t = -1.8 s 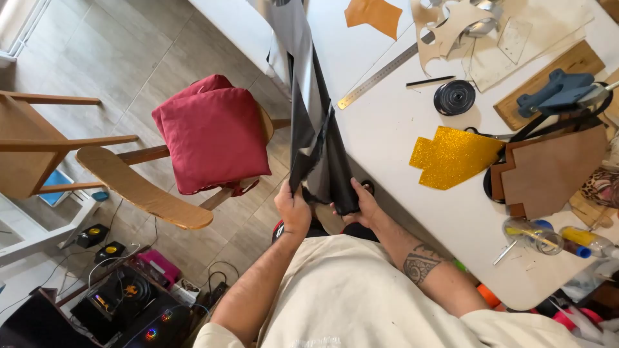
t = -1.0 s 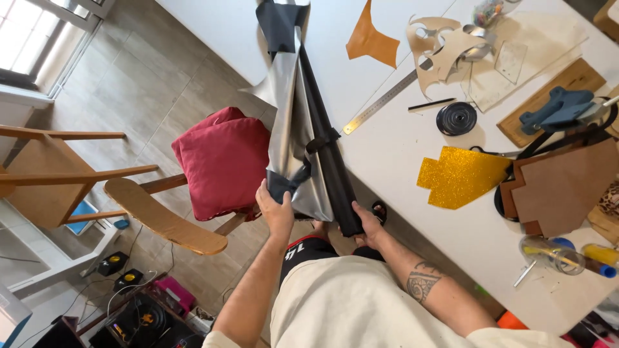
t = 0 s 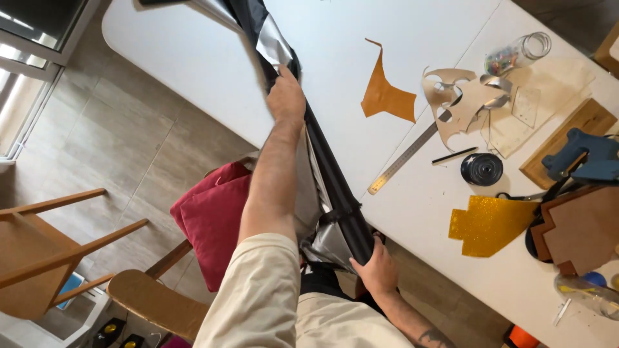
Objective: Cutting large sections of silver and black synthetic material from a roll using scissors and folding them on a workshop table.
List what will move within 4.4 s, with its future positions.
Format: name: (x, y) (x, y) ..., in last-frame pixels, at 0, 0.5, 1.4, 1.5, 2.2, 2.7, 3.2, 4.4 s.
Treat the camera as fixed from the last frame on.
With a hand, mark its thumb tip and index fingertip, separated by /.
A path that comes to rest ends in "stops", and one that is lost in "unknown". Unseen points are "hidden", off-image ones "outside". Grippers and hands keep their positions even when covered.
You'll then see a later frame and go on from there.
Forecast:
roll of black and silver synthetic material: (298, 106) (263, 86) (283, 124) (292, 117) (322, 129) (332, 159) (365, 218) (340, 189)
black and silver scrap strip: hidden hidden (358, 231) (351, 230) (359, 227) (383, 273) outside (262, 320)
left hand: (284, 85)/(278, 67) (193, 144)/(192, 144) (353, 248)/(351, 240) (339, 263)/(341, 259) (332, 263)/(336, 270) outside outside outside
right hand: (350, 259)/(375, 236) (353, 258)/(378, 235) (368, 253)/(389, 233) (377, 250)/(397, 229) (404, 224)/(425, 203) (408, 219)/(430, 196) (413, 210)/(425, 188) (302, 343)/(296, 314)

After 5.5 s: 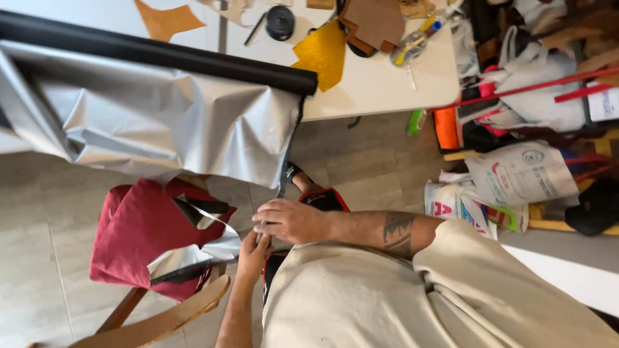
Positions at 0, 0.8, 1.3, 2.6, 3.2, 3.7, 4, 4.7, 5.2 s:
roll of black and silver synthetic material: (135, 77) (174, 100) (222, 98) (92, 55) stops
red-handled scissors: hidden outside hidden (267, 253) outside outside outside outside outside
black and silver scrap strip: (198, 249) (263, 194) (262, 194) (295, 290) outside outside outside outside outside
left hand: (267, 236)/(267, 235) (260, 218)/(264, 216) (270, 218)/(272, 221) (279, 314)/(278, 309) outside outside outside outside outside
right hand: (270, 232)/(260, 224) outside outside (278, 268)/(272, 258) outside outside outside outside outside

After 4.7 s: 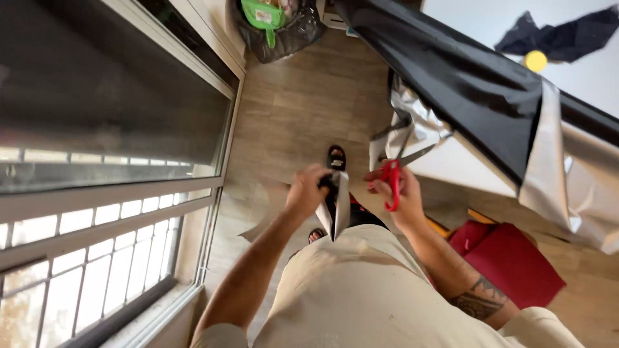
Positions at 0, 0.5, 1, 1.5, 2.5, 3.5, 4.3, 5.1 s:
roll of black and silver synthetic material: (513, 111) (513, 111) (513, 111) (513, 111) (430, 123) (425, 123) (427, 95) (423, 144)
red-handled scissors: (394, 170) (381, 40) (339, 28) (345, 66) (376, 162) (378, 64) (373, 71) hidden
black and silver scrap strip: (334, 198) (272, 2) outside outside stops
left hand: (326, 187)/(329, 172) outside outside (335, 3)/outside (335, 7)/(370, 7) (369, 12)/(357, 44) outside (357, 26)/(374, 22)
right hand: (371, 184)/(380, 165) (361, 55)/(373, 52) (319, 27)/(333, 32) (330, 54)/(348, 64) (375, 148)/(377, 163) (383, 33)/(380, 34) (361, 44)/(366, 46) (343, 78)/(343, 59)

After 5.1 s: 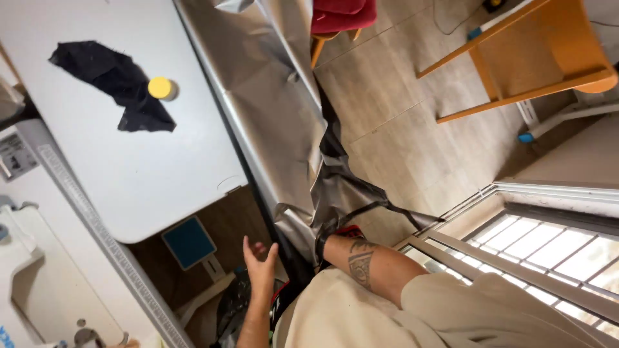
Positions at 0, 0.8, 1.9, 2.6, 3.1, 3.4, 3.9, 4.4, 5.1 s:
roll of black and silver synthetic material: (266, 111) (247, 125) (225, 85) (218, 84) (231, 98) (224, 88) (211, 80) stops
red-handled scissors: hidden (357, 221) (230, 120) (216, 117) (300, 162) (341, 177) (228, 126) (210, 126) (210, 128)
left hand: (274, 246)/(251, 236) (274, 255)/(246, 250) (277, 255)/(251, 256) (289, 243)/(262, 249) (273, 239)/(245, 246) (268, 237)/(236, 242) (265, 243)/(234, 240) (272, 240)/(242, 240) (279, 237)/(247, 242)
right hand: (291, 220)/(277, 233) (365, 228)/(366, 220) (220, 138)/(231, 115) (213, 140)/(217, 112) (300, 181)/(298, 154) (343, 195)/(338, 172) (220, 146)/(229, 123) (204, 145)/(214, 124) (207, 148)/(211, 130)

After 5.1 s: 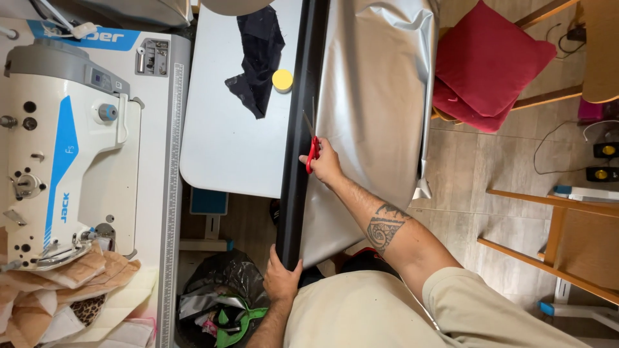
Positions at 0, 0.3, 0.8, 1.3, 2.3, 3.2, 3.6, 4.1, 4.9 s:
roll of black and silver synthetic material: (339, 102) (339, 113) (327, 117) (326, 121) (326, 124) (304, 116) (301, 143) (299, 134) (299, 125)
red-handled scissors: (313, 143) (331, 146) (367, 233) (371, 232) (380, 233) (442, 219) (478, 180) (505, 231) (454, 323)
dark navy fabric piece: (257, 58) (257, 58) (257, 58) (257, 58) (142, 176) (162, 179) stops
left hand: (301, 261)/(272, 245) (300, 261)/(273, 244) (277, 258)/(255, 242) (259, 201)/(233, 179) (112, 201)/(105, 198) (329, 267)/(314, 259) (340, 248)/(327, 242) (366, 235)/(358, 225) (344, 231)/(344, 227)
right hand: (301, 158)/(312, 144) (317, 160)/(328, 144) (360, 246)/(366, 225) (363, 244)/(372, 228) (370, 247)/(379, 229) (420, 221)/(441, 216) (465, 189)/(476, 177) (491, 236)/(497, 229) (445, 334)/(452, 322)

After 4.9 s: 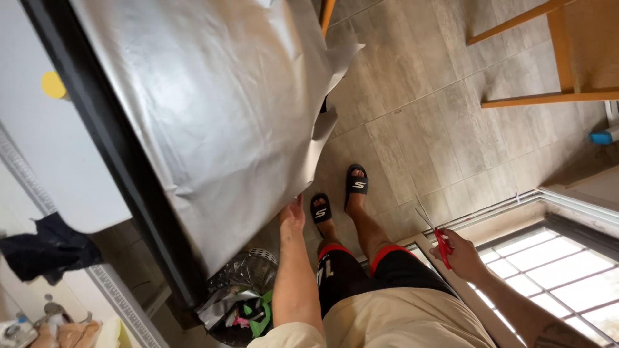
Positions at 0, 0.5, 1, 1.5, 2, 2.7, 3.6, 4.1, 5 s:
roll of black and silver synthetic material: (179, 111) (186, 132) (180, 132) (222, 136) (230, 123) (242, 125) (247, 146) (220, 138) (201, 150)
red-handled scissors: (438, 235) (401, 266) (407, 290) (432, 289) (444, 293) (428, 260) (427, 245) (416, 235) (388, 205)
left hand: (284, 194)/(286, 190) (336, 238)/(330, 232) (354, 224)/(350, 218) (415, 204)/(415, 202) (416, 223)/(409, 225) (422, 230)/(415, 236) (442, 245)/(445, 236) (401, 238)/(395, 227) (406, 248)/(393, 234)
right hand: (429, 253)/(438, 234) (389, 285)/(397, 267) (397, 309)/(400, 286) (422, 306)/(420, 286) (438, 308)/(435, 307) (423, 278)/(426, 279) (422, 266)/(424, 266) (410, 252)/(415, 253) (385, 218)/(390, 216)

